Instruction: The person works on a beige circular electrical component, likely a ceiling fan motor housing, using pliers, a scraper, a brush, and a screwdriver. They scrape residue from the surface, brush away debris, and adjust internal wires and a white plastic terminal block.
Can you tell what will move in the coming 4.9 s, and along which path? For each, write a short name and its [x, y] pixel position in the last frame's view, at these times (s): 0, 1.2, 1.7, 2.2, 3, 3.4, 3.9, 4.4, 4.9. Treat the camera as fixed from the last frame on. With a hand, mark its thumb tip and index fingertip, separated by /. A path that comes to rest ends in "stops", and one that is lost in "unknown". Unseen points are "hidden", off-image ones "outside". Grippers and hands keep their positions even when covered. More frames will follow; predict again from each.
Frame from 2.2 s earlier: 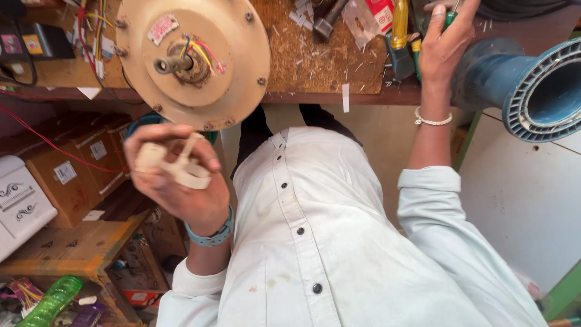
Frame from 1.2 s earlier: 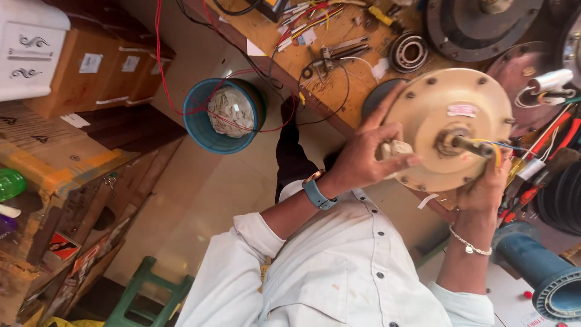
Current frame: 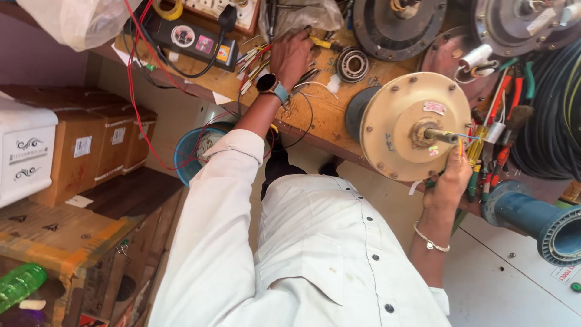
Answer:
white plastic terminal block with ring clip: hidden [384, 207] [423, 206] [414, 171] [465, 182] [461, 184] [444, 186] [426, 170] [416, 173]
beige round fan motor housing: [417, 127] [429, 135] stops
green-handled screwdriver: hidden [448, 256] [499, 228] [512, 226] [496, 221] [486, 213] [465, 199] [505, 181] [428, 112]
left hand: [308, 50]/[307, 45] [400, 222]/[398, 214] [421, 213]/[436, 187] [421, 181]/[438, 163] [456, 203]/[457, 171] [456, 203]/[464, 179] [442, 203]/[456, 167] [422, 178]/[424, 147] [410, 180]/[415, 143]
right hand: [459, 147]/[448, 141] [419, 234]/[428, 222] [481, 208]/[483, 202] [488, 202]/[494, 195] [457, 194]/[476, 193] [447, 191]/[467, 188] [441, 193]/[451, 174] [491, 170]/[490, 160] [462, 148]/[479, 134]

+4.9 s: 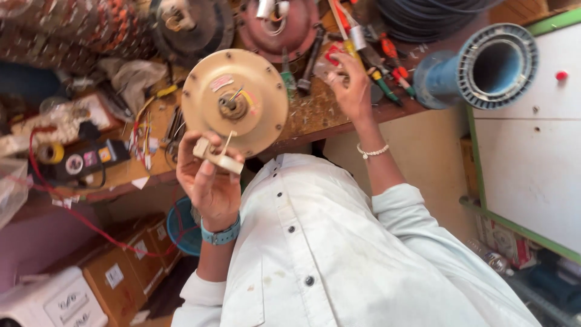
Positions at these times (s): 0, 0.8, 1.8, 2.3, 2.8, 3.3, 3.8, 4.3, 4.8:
white plastic terminal block with ring clip: [218, 155] [221, 161] [231, 135] [259, 156] [250, 168] [243, 145] [280, 133] [283, 128] [248, 113]
red-handled paint brush: [387, 45] [414, 51] [415, 108] [340, 162] [325, 147] [337, 108] [309, 95] [310, 86] [321, 109]
left hand: [208, 166]/[200, 135] [205, 168]/[207, 139] [217, 139]/[218, 108] [253, 159]/[254, 131] [237, 166]/[239, 135] [233, 153]/[229, 123] [277, 147]/[266, 128] [274, 146]/[271, 126] [246, 131]/[234, 113]
right hand: [337, 82]/[340, 61] [448, 53]/[461, 45] [381, 96]/[388, 85] [292, 145]/[290, 130] [283, 132]/[285, 115] [331, 128]/[346, 94] [295, 116]/[302, 112] [305, 96]/[306, 91] [304, 123]/[326, 103]

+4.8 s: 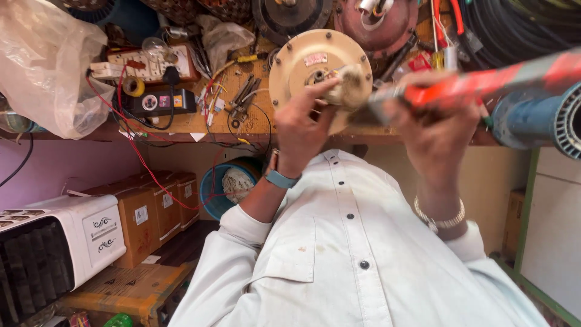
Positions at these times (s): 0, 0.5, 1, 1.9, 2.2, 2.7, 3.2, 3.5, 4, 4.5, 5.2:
white plastic terminal block with ring clip: [343, 87] [290, 94] [336, 127] [343, 115] [339, 120] [328, 129] [310, 125] [321, 112] [339, 97] [340, 95] [338, 93]
red-handled paint brush: [436, 93] [478, 84] [426, 52] stops
left hand: [333, 105]/[332, 82] [288, 107]/[286, 95] [321, 131]/[332, 118] [336, 132]/[317, 109] [333, 131]/[317, 104] [317, 139]/[310, 118] [305, 136]/[295, 117] [316, 122]/[304, 101] [330, 109]/[321, 86] [328, 106]/[322, 81] [331, 104]/[328, 78]
right hand: [405, 106]/[434, 91] [448, 107]/[451, 102] [442, 85]/[459, 58] [352, 115]/[355, 116] [346, 123]/[350, 122] [354, 102]/[355, 90] [331, 84]/[340, 70] [358, 75]/[358, 63] [350, 103]/[356, 92] [340, 99]/[348, 89] [340, 97]/[362, 76]

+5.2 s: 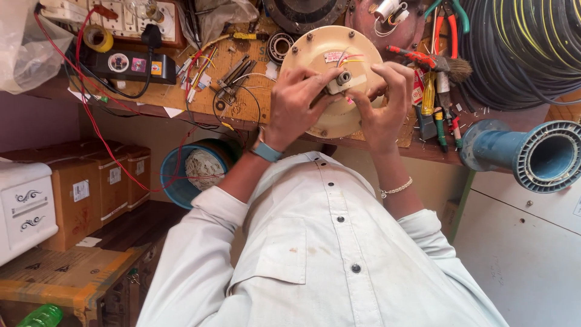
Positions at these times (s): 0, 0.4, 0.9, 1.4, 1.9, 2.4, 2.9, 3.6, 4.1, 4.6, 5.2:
white plastic terminal block with ring clip: [346, 84] [344, 76] [340, 76] [338, 80] [338, 81] [338, 74] [335, 79] [327, 75] [335, 69] stops
left hand: [336, 94]/[340, 65] [344, 97]/[333, 70] [343, 97]/[340, 59] [341, 100]/[338, 64] [343, 100]/[337, 65] [342, 99]/[335, 62] [339, 101]/[334, 65] [327, 98]/[325, 65] [333, 96]/[332, 63] stops
right hand: [349, 89]/[375, 70] [353, 85]/[361, 80] [351, 86]/[356, 76] [348, 82]/[353, 75] [348, 84]/[355, 74] [351, 75]/[353, 75] [347, 83]/[351, 74] [337, 90]/[344, 79] [339, 83]/[350, 75] [343, 82]/[351, 75] [396, 73]/[395, 72]

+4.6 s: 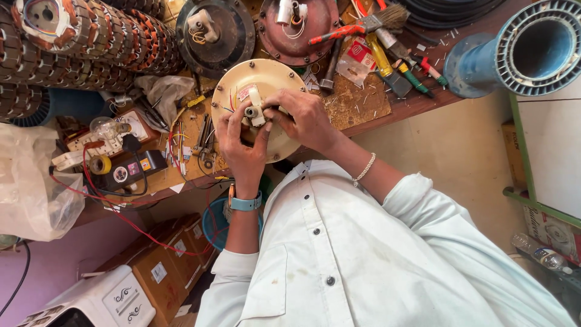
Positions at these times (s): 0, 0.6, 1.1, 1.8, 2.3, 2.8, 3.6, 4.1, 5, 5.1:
green-handled screwdriver: hidden hidden hidden hidden [335, 92] [302, 111] [302, 107] [302, 100] [302, 102] [302, 107]
right hand: [267, 112]/[268, 104] [321, 70]/[321, 69] [307, 94]/[298, 70] [298, 84]/[298, 72] [333, 95]/[338, 83] [300, 117]/[307, 106] [303, 104]/[311, 84] [301, 101]/[312, 69] [303, 105]/[317, 66] [299, 103]/[316, 65]

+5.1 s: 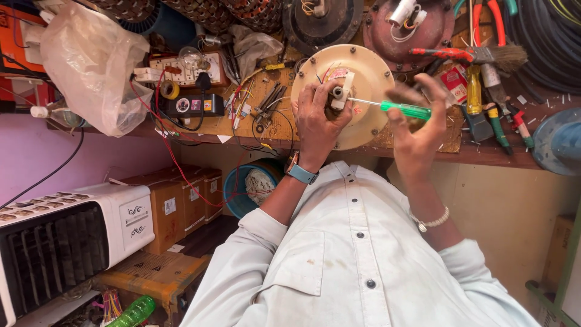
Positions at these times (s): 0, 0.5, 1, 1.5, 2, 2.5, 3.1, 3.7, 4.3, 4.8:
green-handled screwdriver: [389, 107] [388, 106] [391, 108] [387, 113] [387, 112] [386, 109] [382, 115] [379, 116] [371, 117] [374, 117]
right hand: [389, 103]/[424, 71] [391, 106]/[412, 81] [387, 109]/[421, 82] [386, 111]/[418, 89] [392, 111]/[411, 91] [387, 112]/[408, 92] [382, 120]/[386, 106] [376, 124]/[382, 107] [375, 123]/[368, 105] [373, 116]/[370, 104]

